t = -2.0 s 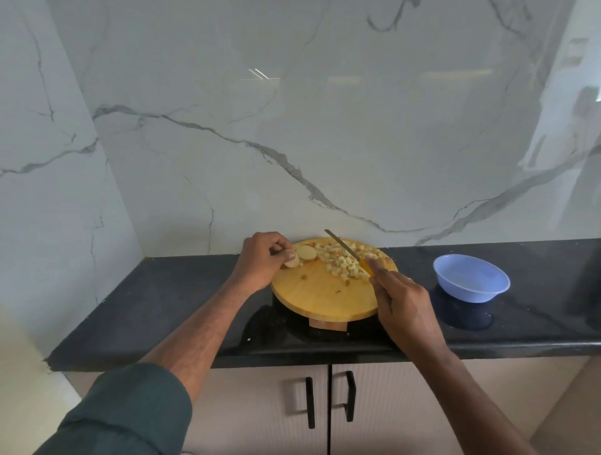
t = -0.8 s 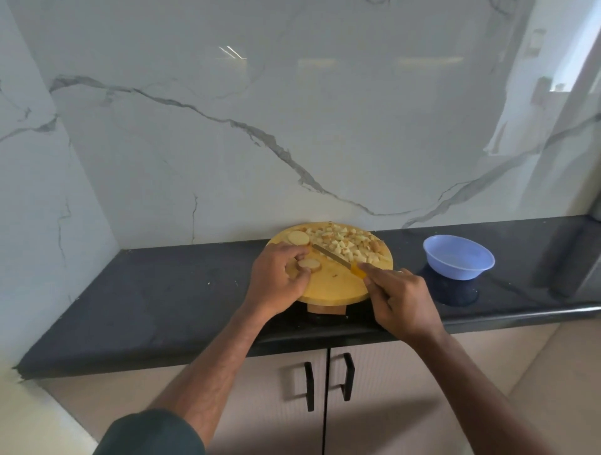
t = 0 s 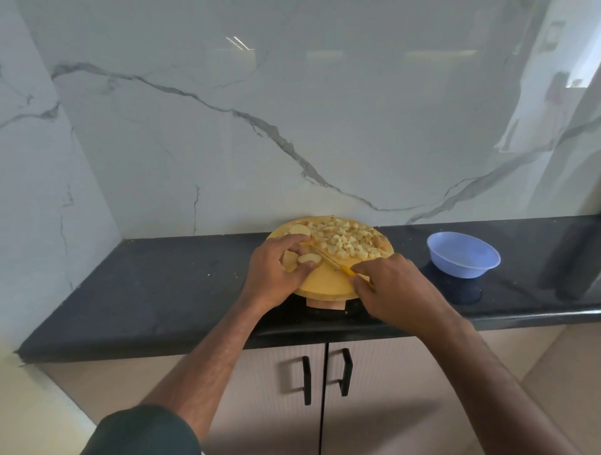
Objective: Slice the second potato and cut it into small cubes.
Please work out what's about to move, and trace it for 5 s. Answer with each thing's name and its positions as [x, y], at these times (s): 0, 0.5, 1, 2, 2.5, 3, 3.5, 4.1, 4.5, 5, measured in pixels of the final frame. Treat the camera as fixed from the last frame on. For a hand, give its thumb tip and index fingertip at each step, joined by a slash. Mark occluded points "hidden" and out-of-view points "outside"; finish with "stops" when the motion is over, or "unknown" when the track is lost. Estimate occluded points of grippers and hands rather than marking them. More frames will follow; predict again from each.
yellow-handled knife: [340, 265] [331, 259] [322, 261] [346, 267] [332, 262] [320, 262] [318, 262] [327, 274] [328, 261] [316, 263]
left hand: [315, 260]/[310, 235] [310, 259]/[308, 234] [311, 258]/[312, 232] [312, 258]/[323, 249] [311, 260]/[309, 233] [307, 261]/[317, 241] [310, 261]/[322, 249] [312, 258]/[320, 251] [308, 262]/[310, 230] [309, 262]/[312, 237]
right hand: [351, 272]/[352, 271] [341, 273]/[331, 246] [333, 275]/[322, 251] [357, 280]/[343, 263] [342, 277]/[332, 258] [328, 276]/[319, 253] [325, 274]/[318, 251] [338, 292]/[326, 272] [338, 280]/[329, 255] [321, 277]/[314, 254]

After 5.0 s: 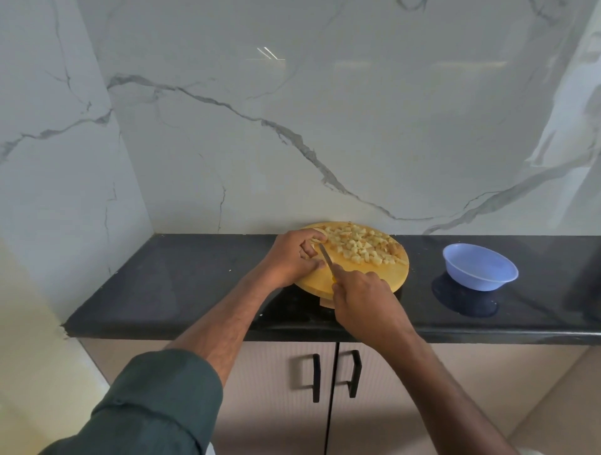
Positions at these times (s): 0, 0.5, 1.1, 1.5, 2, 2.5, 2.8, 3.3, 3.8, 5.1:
yellow-handled knife: [331, 265] [337, 278] [332, 265] [329, 266] [330, 269] [344, 272] [329, 264] [329, 265] [324, 261] [327, 265]
left hand: [324, 264]/[328, 240] [325, 261]/[335, 254] [321, 263]/[319, 229] [322, 263]/[322, 233] [322, 262]/[332, 256] [321, 265]/[323, 239] [319, 263]/[317, 236] [321, 262]/[318, 240] [320, 261]/[327, 245] [321, 263]/[316, 246]
right hand: [335, 278]/[329, 256] [344, 293]/[336, 274] [338, 279]/[332, 256] [333, 282]/[329, 261] [337, 283]/[330, 271] [353, 286]/[342, 266] [336, 278]/[330, 255] [334, 281]/[328, 258] [331, 279]/[325, 268] [331, 279]/[325, 259]

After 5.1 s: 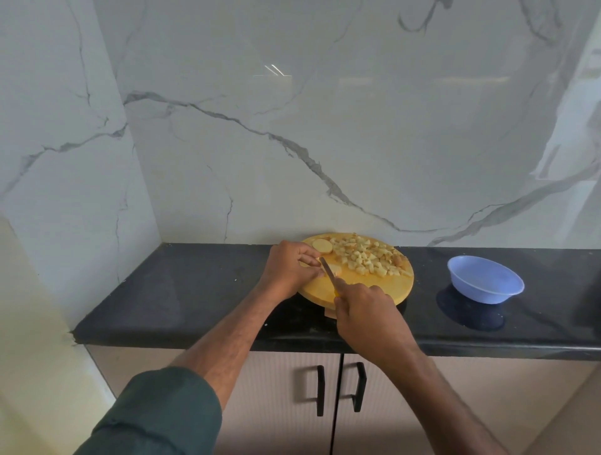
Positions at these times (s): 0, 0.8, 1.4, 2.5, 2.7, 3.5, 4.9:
yellow-handled knife: [332, 276] [340, 291] [332, 277] [343, 288] [365, 279] [353, 280] [338, 272]
left hand: [326, 274]/[321, 256] [324, 271]/[321, 256] [322, 272]/[319, 259] [322, 268]/[326, 256] [321, 270]/[334, 254] [325, 278]/[339, 258] [320, 279]/[319, 265]
right hand: [336, 290]/[330, 269] [350, 305]/[339, 286] [339, 290]/[331, 268] [355, 303]/[345, 281] [374, 295]/[365, 276] [359, 296]/[352, 274] [344, 289]/[340, 275]

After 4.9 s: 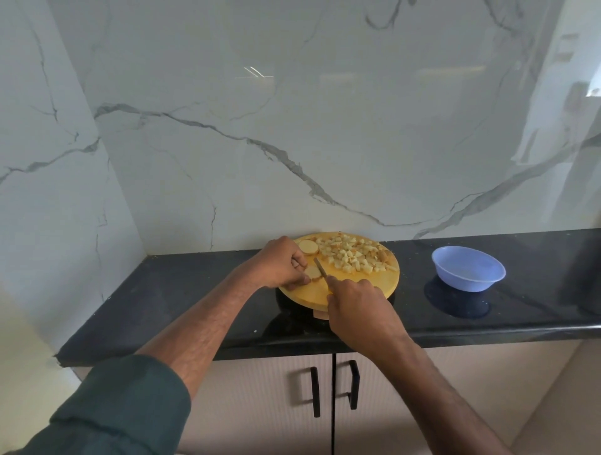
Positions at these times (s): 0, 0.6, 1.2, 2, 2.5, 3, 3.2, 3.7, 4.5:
yellow-handled knife: [323, 273] [323, 273] [318, 273] [321, 279] [324, 280] [326, 278] [336, 279] [336, 276] [323, 278]
left hand: [308, 281]/[306, 267] [318, 280]/[310, 265] [316, 279]/[306, 277] [316, 278]/[302, 277] [318, 280]/[305, 284] [321, 277]/[309, 285] [322, 277]/[313, 281] [311, 278]/[308, 267] [310, 273]/[307, 266]
right hand: [330, 290]/[326, 276] [331, 287]/[325, 270] [325, 285]/[319, 266] [330, 299]/[322, 284] [344, 299]/[329, 283] [351, 299]/[329, 271] [354, 290]/[336, 270] [346, 289]/[335, 268] [331, 291]/[325, 274]

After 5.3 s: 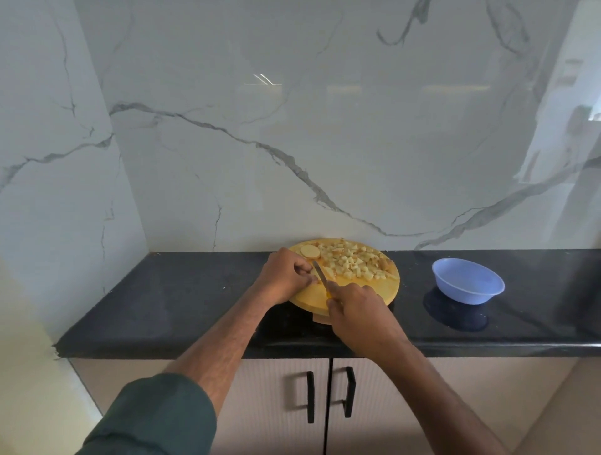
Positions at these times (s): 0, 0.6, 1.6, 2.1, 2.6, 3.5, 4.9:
yellow-handled knife: [323, 280] [323, 279] [332, 283] [329, 281] [324, 283] [322, 283] [342, 280]
round potato slice: [316, 276] [315, 277] [317, 276] [314, 276] [314, 275] [318, 274] [328, 270]
left hand: [316, 280]/[314, 276] [317, 279]/[308, 278] [320, 278]/[316, 278] [314, 278]/[310, 268] [314, 278]/[312, 272] [314, 278]/[313, 272] [302, 255]/[303, 248]
right hand: [331, 292]/[324, 275] [326, 287]/[319, 273] [347, 298]/[333, 280] [339, 295]/[329, 275] [333, 296]/[324, 276] [326, 295]/[319, 285] [350, 288]/[339, 267]

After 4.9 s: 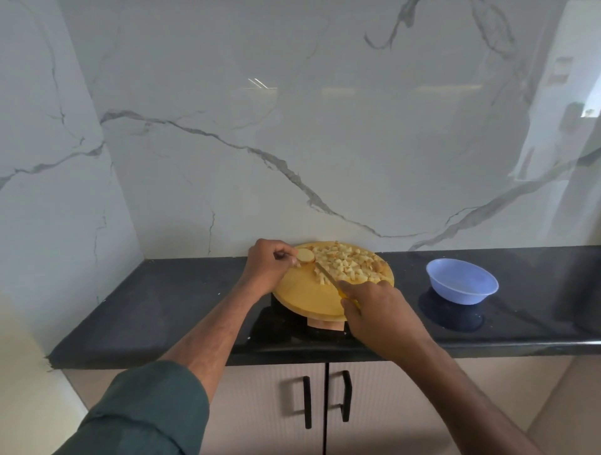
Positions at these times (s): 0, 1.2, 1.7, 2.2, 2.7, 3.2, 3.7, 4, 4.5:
yellow-handled knife: [335, 284] [336, 272] [335, 279] [317, 287] [313, 286] [313, 286] [330, 301] [318, 283] [310, 284]
round potato slice: [304, 255] [305, 254] [303, 271] [302, 282] stops
left hand: [296, 259]/[297, 252] [308, 250]/[301, 244] [295, 277]/[303, 272] [305, 290]/[302, 267] [309, 289]/[313, 261] [310, 289]/[319, 280] [309, 288]/[318, 278] [305, 291]/[303, 260] [308, 291]/[302, 260]
right hand: [343, 292]/[333, 271] [344, 283]/[338, 262] [342, 291]/[335, 272] [326, 302]/[320, 281] [321, 301]/[314, 286] [322, 299]/[314, 287] [344, 313]/[331, 294] [326, 296]/[318, 278] [317, 298]/[310, 280]

